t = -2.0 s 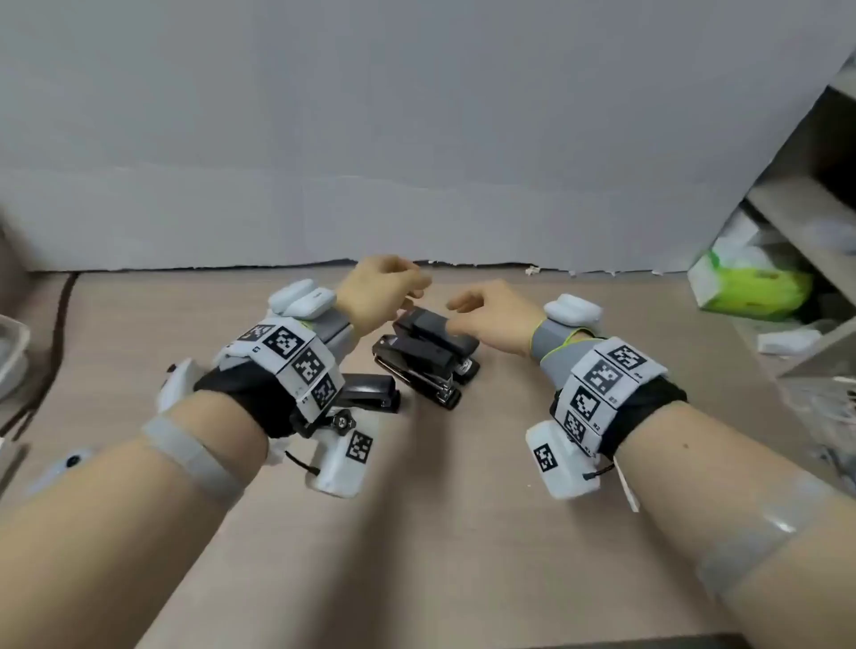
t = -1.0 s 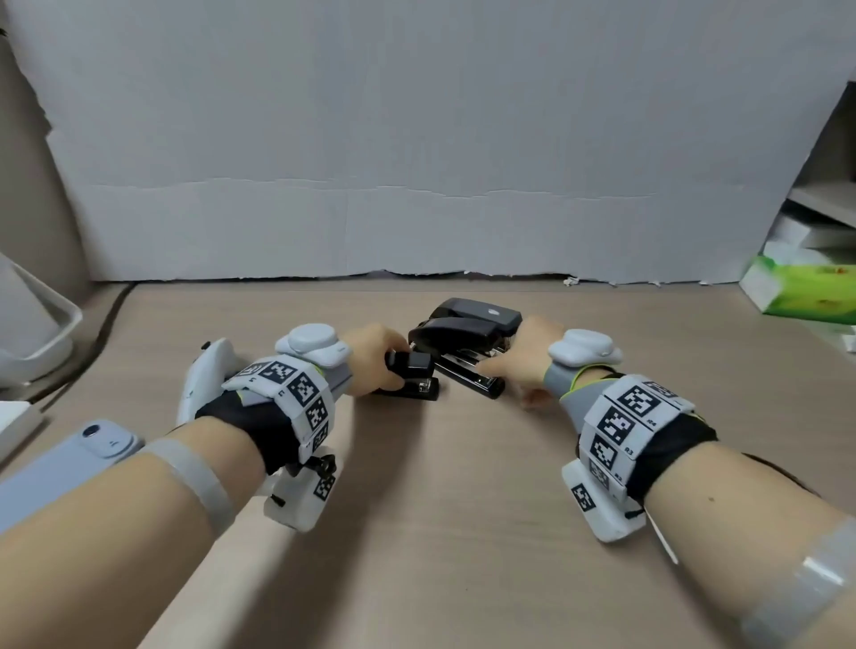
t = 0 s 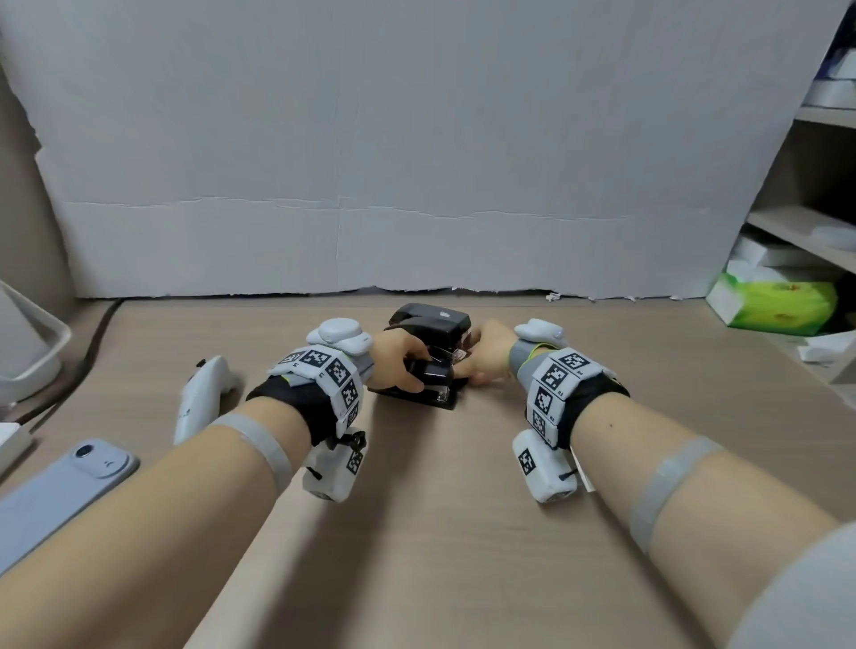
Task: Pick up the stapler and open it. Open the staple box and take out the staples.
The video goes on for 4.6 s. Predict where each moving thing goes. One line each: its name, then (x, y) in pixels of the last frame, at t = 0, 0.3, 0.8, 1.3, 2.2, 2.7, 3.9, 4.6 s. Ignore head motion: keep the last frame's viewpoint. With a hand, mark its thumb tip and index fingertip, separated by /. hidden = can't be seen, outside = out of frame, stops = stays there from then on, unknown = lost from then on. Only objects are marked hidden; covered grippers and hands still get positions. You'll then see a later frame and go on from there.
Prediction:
small black stapler: (423, 383) (436, 401) (507, 423) (480, 425) (451, 421) (480, 433) stops
red and white staple box: hidden hidden hidden hidden hidden (639, 447) (492, 367) (485, 363)
left hand: (421, 386)/(427, 359) (443, 409)/(439, 390) (530, 436)/(525, 404) (494, 378)/(489, 376) (396, 384)/(392, 379) (549, 425)/(547, 414) (474, 365)/(468, 363) (466, 361)/(462, 362)
right hand: (447, 375)/(457, 360) (484, 395)/(486, 369) (530, 459)/(540, 448) (530, 454)/(545, 440) (529, 456)/(543, 447) (611, 422)/(621, 411) (501, 385)/(506, 368) (510, 364)/(516, 358)

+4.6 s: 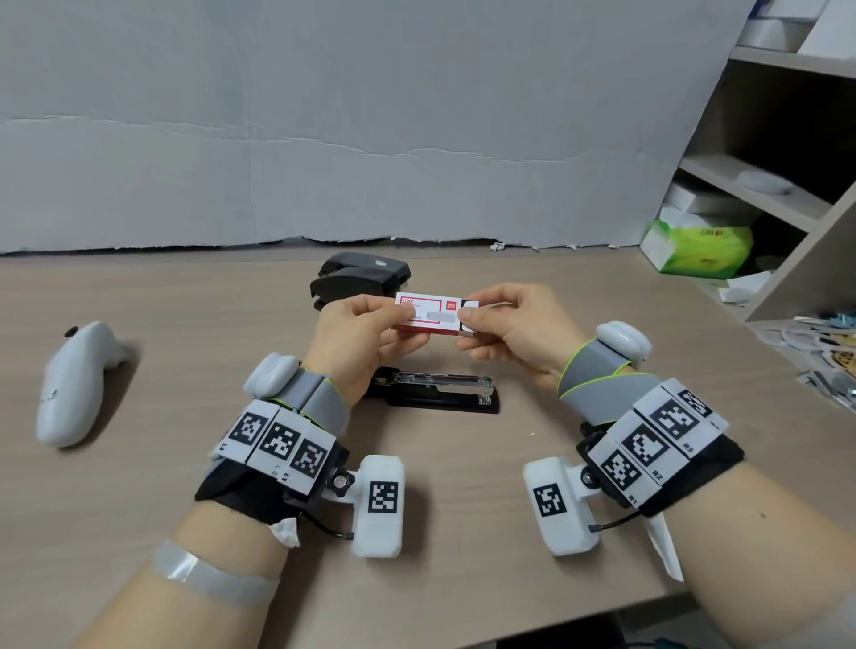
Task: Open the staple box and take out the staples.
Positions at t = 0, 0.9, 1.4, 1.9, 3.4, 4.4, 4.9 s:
red and white staple box: (432, 313) (415, 328) (404, 319) (398, 322) (400, 332) (417, 333) (438, 306)
strip of staples: hidden hidden (446, 311) (433, 313) (484, 296) (500, 347) (508, 369)
left hand: (410, 313)/(406, 314) (434, 325)/(415, 314) (419, 312)/(420, 305) (417, 314)/(416, 310) (415, 326)/(411, 326) (426, 329)/(421, 325) (416, 299)/(412, 303)
right hand: (459, 314)/(465, 307) (455, 316)/(458, 298) (474, 306)/(473, 296) (445, 299)/(433, 297) (486, 293)/(491, 295) (490, 368)/(495, 346) (485, 311)/(490, 303)

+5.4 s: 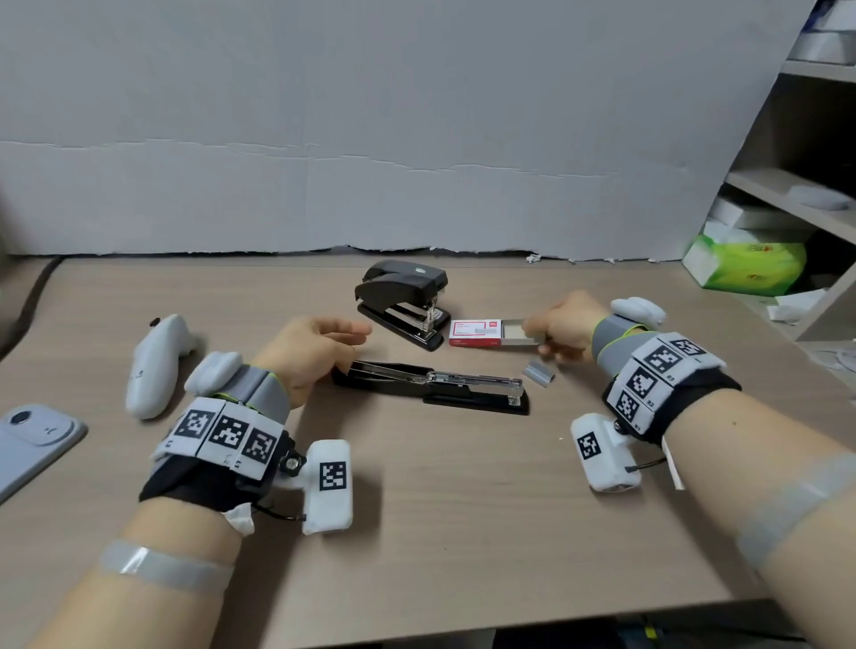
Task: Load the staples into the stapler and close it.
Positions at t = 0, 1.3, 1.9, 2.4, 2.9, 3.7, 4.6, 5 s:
small black stapler: (431, 387) (428, 377) (412, 381) (402, 374) (401, 375) (405, 377) stops
red and white staple box: (481, 333) (451, 358) stops
strip of staples: (538, 376) hidden (497, 333) (449, 362) (452, 361) (468, 368) (491, 371) (491, 371)
left hand: (339, 368)/(369, 338) (378, 357)/(381, 322) (361, 367)/(364, 335) (358, 367)/(362, 342) stops
right hand: (530, 334)/(534, 337) (549, 365)/(549, 374) (495, 341)/(480, 338) (448, 367)/(443, 362) (450, 365)/(452, 361) (486, 375)/(453, 367) (533, 381)/(553, 380) (537, 378)/(538, 374)

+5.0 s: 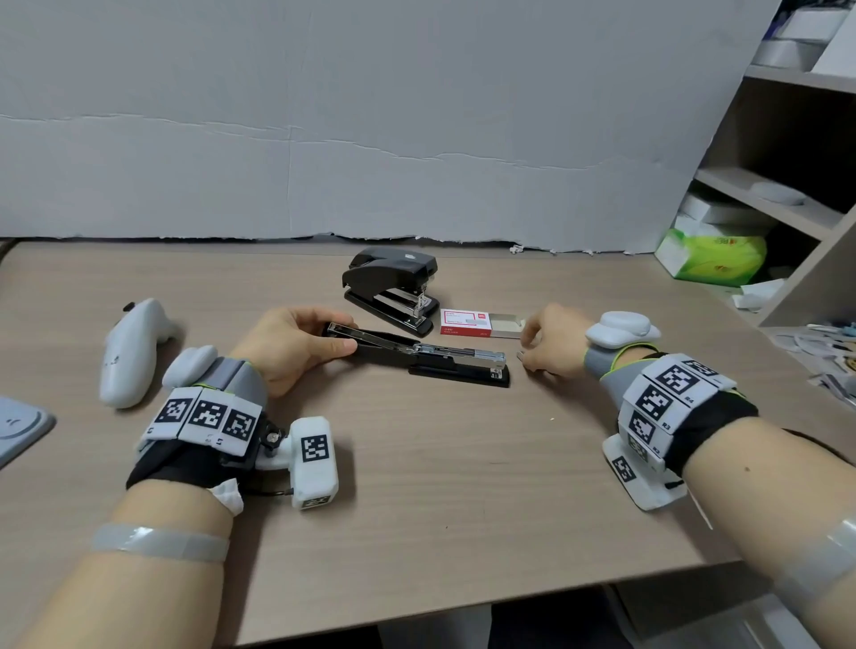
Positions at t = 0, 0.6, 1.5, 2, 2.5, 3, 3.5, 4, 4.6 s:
strip of staples: hidden hidden (520, 349) (525, 339) (502, 315) (473, 331) (452, 345) (454, 343) (450, 352)
right hand: (527, 361)/(528, 358) (532, 353)/(531, 359) (522, 337)/(519, 333) (544, 343)/(535, 344) (522, 315)/(505, 308) (470, 342)/(471, 338) (451, 353)/(452, 349) (454, 351)/(452, 347) (465, 359)/(447, 346)

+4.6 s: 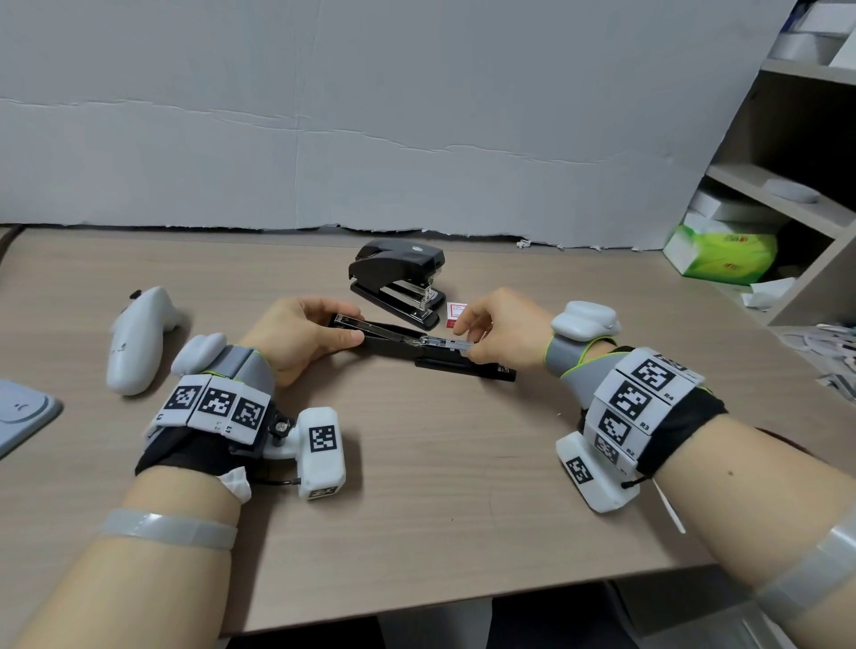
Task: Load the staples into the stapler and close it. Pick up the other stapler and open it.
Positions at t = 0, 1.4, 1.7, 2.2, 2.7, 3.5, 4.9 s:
small black stapler: (421, 348) (448, 352) (486, 357) (525, 358) (416, 346) hidden (381, 317)
large black stapler: (393, 288) (393, 288) (393, 288) (393, 288) (393, 288) (419, 289) (481, 366)
left hand: (356, 341)/(359, 317) (359, 328)/(360, 305) (452, 307)/(448, 271) (496, 363)/(502, 338) (370, 359)/(369, 338) (417, 283)/(436, 259) (422, 352)/(438, 350)
right hand: (472, 353)/(454, 339) (499, 378)/(507, 362) (499, 379)/(508, 359) (500, 381)/(508, 365) (486, 385)/(494, 352) (484, 340)/(483, 310) (504, 405)/(502, 366)

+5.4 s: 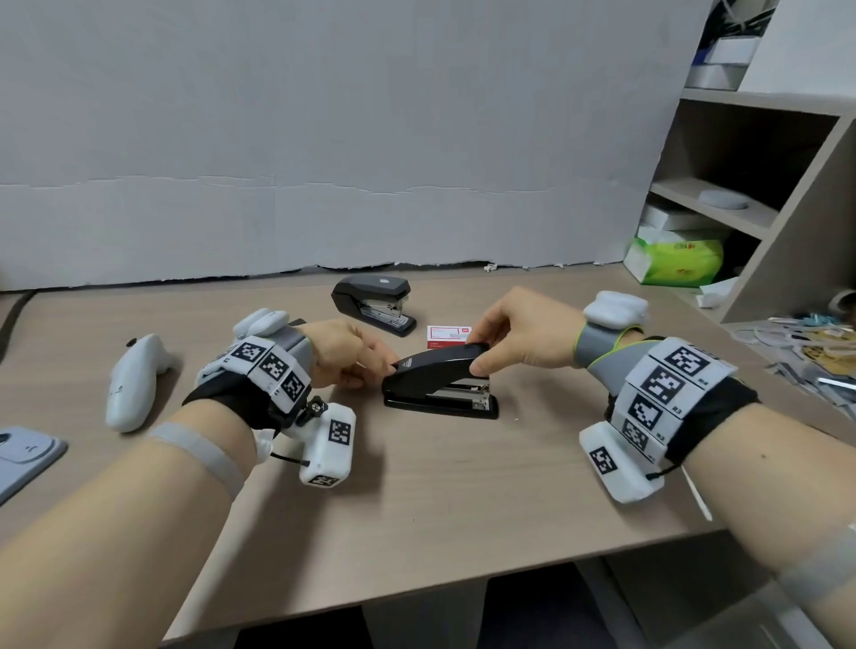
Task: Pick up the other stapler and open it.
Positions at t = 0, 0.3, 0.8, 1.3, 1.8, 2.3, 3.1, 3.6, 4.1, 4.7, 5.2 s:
large black stapler: (440, 381) (441, 379) (442, 374) (444, 375) (393, 351) (372, 340) (378, 344) (382, 350) (375, 355) stops
strip of staples: hidden hidden hidden hidden (474, 353) (474, 353) (474, 335) (474, 323) (450, 362) stops
left hand: (383, 377)/(392, 375) (383, 380)/(396, 374) (412, 360)/(429, 342) (445, 387)/(451, 361) (398, 363)/(406, 347) (396, 361)/(392, 348) stops
right hand: (470, 369)/(470, 358) (470, 368)/(470, 357) (472, 370)/(469, 347) (503, 397)/(503, 396) (487, 372)/(492, 372) (475, 355)/(483, 349) (492, 361)/(485, 360) (470, 337)/(469, 329) (459, 361)/(440, 359) (458, 366)/(446, 361) (456, 368)/(444, 364)

